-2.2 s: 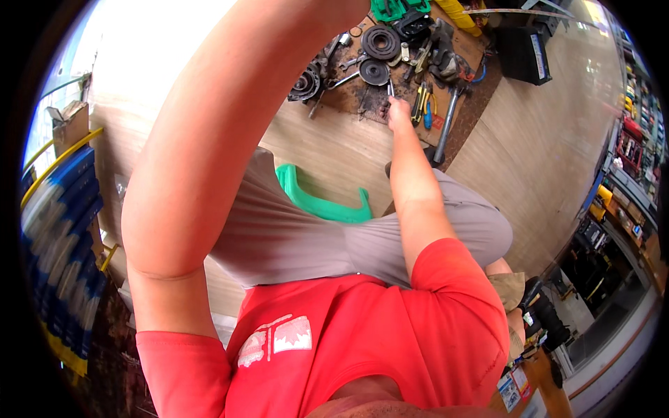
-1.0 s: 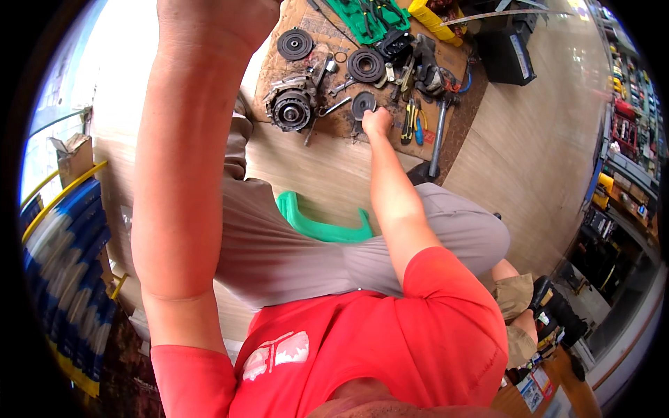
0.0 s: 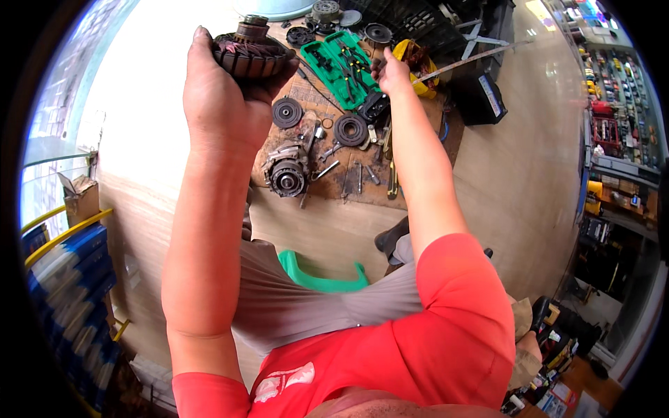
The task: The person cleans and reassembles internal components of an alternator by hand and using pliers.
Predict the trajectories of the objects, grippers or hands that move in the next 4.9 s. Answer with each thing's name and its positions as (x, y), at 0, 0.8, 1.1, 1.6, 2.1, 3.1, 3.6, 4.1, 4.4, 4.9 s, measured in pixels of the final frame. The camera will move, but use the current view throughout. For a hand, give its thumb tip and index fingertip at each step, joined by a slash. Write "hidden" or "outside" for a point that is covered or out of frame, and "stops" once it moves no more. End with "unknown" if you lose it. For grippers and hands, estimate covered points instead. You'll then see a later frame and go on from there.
copper-wound rotor (armature): (251, 52) (356, 116) (383, 142) (401, 163) (402, 164) (403, 178) (404, 175) (406, 174) (410, 176) (410, 166)
left hand: (204, 36)/(251, 31) (327, 82)/(366, 97) (351, 108)/(393, 118) (370, 127)/(411, 141) (376, 134)/(410, 142) (385, 142)/(413, 155) (381, 137)/(411, 154) (389, 139)/(413, 148) (383, 135)/(418, 142) (379, 122)/(415, 127)
right hand: (386, 50)/(378, 56) (431, 154)/(422, 150) (412, 178)/(424, 148) (402, 197)/(429, 149) (407, 196)/(428, 151) (427, 189)/(425, 184) (425, 193)/(427, 187) (430, 186)/(432, 180) (437, 179)/(442, 170) (414, 204)/(444, 151)

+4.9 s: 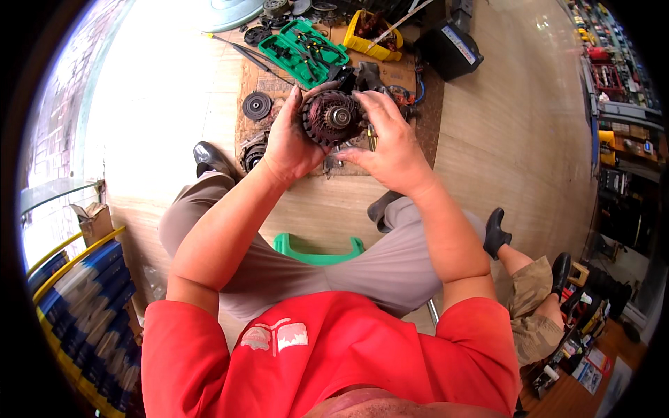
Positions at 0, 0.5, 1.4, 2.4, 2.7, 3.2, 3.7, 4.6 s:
copper-wound rotor (armature): (332, 118) (332, 114) (335, 120) (330, 131) (337, 132) (356, 112) (350, 111) (335, 112)
left hand: (293, 87)/(336, 82) (297, 91)/(336, 86) (304, 94)/(338, 90) (306, 98)/(337, 100) (313, 92)/(342, 101) (322, 100)/(350, 92) (317, 99)/(342, 89) (306, 99)/(334, 93)
right hand: (345, 154)/(359, 93) (341, 148)/(358, 94) (324, 147)/(372, 88) (335, 170)/(350, 97) (335, 170)/(349, 101) (336, 144)/(377, 90) (328, 149)/(369, 90) (342, 142)/(371, 93)

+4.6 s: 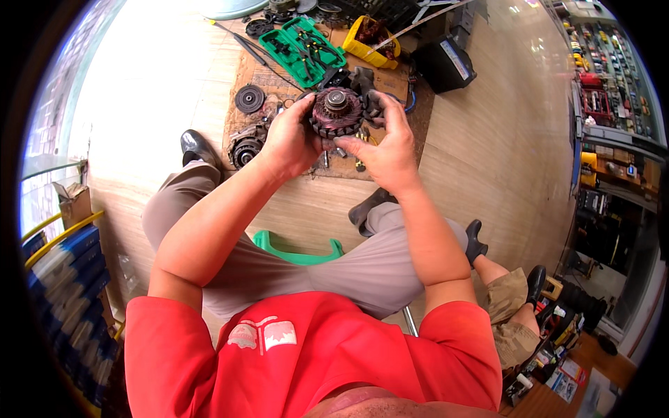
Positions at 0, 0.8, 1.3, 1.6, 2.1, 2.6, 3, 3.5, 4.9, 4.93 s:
left hand: (309, 95)/(336, 93) (313, 100)/(342, 99) (309, 95)/(337, 90) (313, 90)/(343, 82) (310, 85)/(344, 87) (309, 85)/(343, 86) (312, 88)/(343, 87) (317, 92)/(344, 88) (321, 100)/(341, 90) (322, 101)/(342, 91)
right hand: (341, 142)/(374, 97) (351, 144)/(371, 108) stops

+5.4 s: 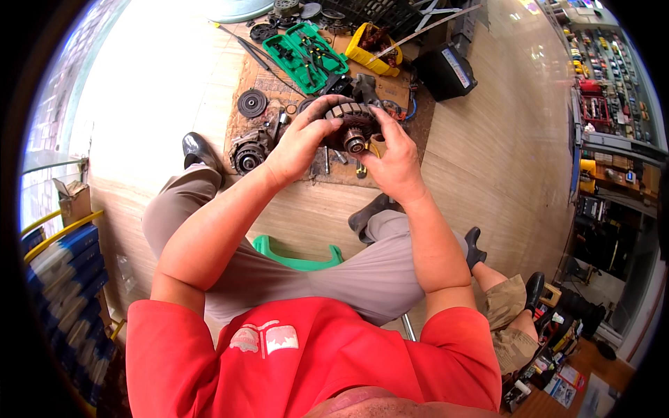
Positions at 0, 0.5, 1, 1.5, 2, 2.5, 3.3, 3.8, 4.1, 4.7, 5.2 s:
copper-wound rotor (armature): (351, 125) (351, 126) (346, 127) (342, 124) (345, 122) (341, 121) (297, 97) (287, 98) (286, 99) (328, 102) (338, 118)
yellow-handled cutting pliers: hidden hidden hidden hidden hidden (371, 144) (371, 144) (371, 144) (365, 140) (397, 79) (396, 118)
left hand: (335, 120)/(348, 101) (350, 132)/(348, 105) (333, 115)/(340, 100) (316, 106)/(336, 94) (319, 103)/(348, 104) (311, 98)/(340, 98) (264, 84)/(297, 79) (250, 81)/(283, 79) (250, 82)/(283, 81) (290, 73)/(332, 77) (305, 88)/(345, 94)
right hand: (359, 151)/(374, 107) (358, 152)/(372, 109) (350, 156)/(373, 108) (348, 158)/(384, 108) (355, 146)/(374, 114) (370, 129)/(375, 109) (348, 169)/(355, 168) (367, 158)/(378, 148) (364, 155)/(375, 149) (404, 87)/(397, 74) (394, 130)/(387, 118)

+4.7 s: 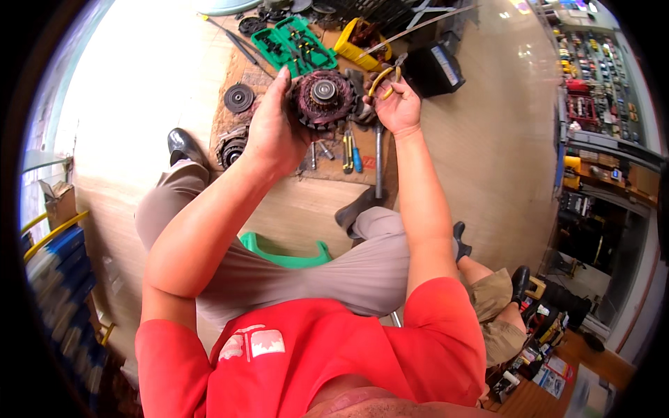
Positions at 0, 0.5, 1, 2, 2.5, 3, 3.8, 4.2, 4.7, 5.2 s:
copper-wound rotor (armature): (322, 99) (332, 116) (335, 122) (332, 127) (339, 128) (336, 117) (335, 113) (335, 113) (337, 114) (340, 115)
yellow-handled cutting pliers: (389, 77) (391, 118) (402, 124) (394, 131) (392, 132) (392, 137) (373, 151) (372, 148) stops
left hand: (284, 70)/(326, 74) (299, 85)/(339, 92) (304, 88)/(345, 97) (304, 85)/(350, 99) (311, 88)/(352, 103) (307, 89)/(341, 95) stops
right hand: (395, 84)/(388, 71) (386, 129)/(379, 116) (381, 134)/(390, 118) (377, 139)/(386, 120) (376, 141)/(385, 122) (392, 135)/(375, 136) (384, 142)/(355, 152) (383, 143)/(357, 147) (385, 142)/(358, 145) (387, 139)/(364, 144)

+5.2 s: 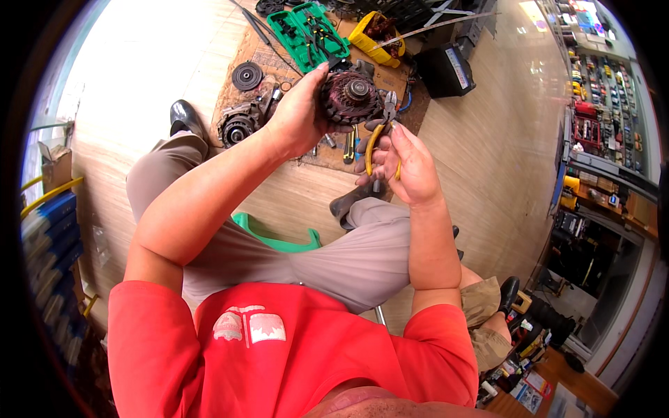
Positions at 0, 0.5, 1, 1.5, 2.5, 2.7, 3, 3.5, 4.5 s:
yellow-handled cutting pliers: (386, 127) (384, 127) (374, 135) (360, 143) (360, 146) (361, 147) (358, 148) (353, 148) (350, 148)
left hand: (324, 63)/(355, 74) (325, 66)/(358, 78) (321, 65)/(352, 74) (322, 64)/(351, 75) (327, 65)/(353, 72) (329, 66)/(353, 72) (331, 71)/(347, 70) (324, 76)/(339, 74) (322, 75)/(341, 78)
right hand: (396, 126)/(371, 129) (393, 126)/(369, 126) (389, 132)/(354, 141) (378, 136)/(342, 153) (375, 137)/(343, 157) (376, 138)/(342, 156) (372, 139)/(340, 159) (363, 138)/(341, 159) (360, 143)/(337, 158)

